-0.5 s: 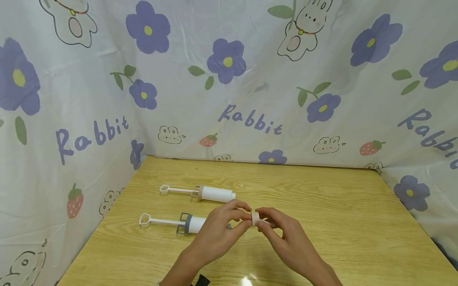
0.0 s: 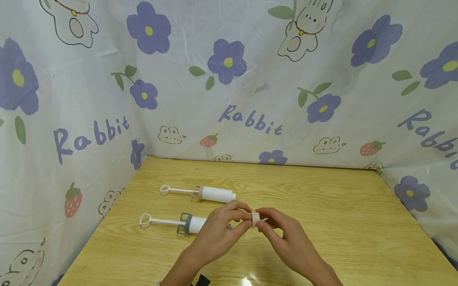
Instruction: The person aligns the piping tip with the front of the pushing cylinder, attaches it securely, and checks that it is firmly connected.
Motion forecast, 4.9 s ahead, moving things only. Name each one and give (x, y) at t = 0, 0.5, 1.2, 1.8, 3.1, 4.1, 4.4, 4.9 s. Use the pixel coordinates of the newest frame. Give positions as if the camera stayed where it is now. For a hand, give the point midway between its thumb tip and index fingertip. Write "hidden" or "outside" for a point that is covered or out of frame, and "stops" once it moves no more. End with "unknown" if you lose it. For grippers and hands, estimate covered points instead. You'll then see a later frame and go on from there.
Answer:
beige piping tip with screw cap: (255, 218) (259, 218) (265, 218) stops
left hand: (247, 222) (245, 218) (237, 212) (228, 208) (216, 200) (211, 195) (210, 194) (209, 192)
right hand: (248, 215) (250, 214) (257, 214) (258, 215) stops

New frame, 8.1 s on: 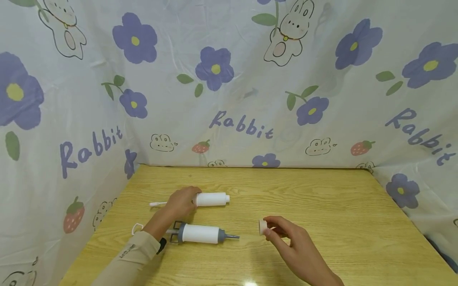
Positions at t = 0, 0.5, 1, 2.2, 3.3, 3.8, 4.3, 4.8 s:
white piping syringe with beige collar: (209, 199) (208, 198) (208, 198) (210, 196) (209, 204) (208, 207) (211, 210) (213, 213)
left hand: (193, 198) (192, 198) (192, 197) (194, 196) (192, 204) (192, 208) (193, 211) (195, 214)

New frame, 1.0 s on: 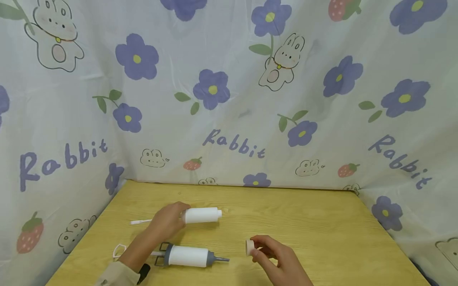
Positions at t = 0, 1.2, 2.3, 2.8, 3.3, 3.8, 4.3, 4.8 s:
white piping syringe with beige collar: (199, 215) (203, 212) (201, 221) (200, 225) (203, 227) (205, 231) (208, 234) (210, 237)
left hand: (183, 214) (185, 213) (183, 221) (183, 226) (184, 229) (186, 232) (188, 236) (190, 238)

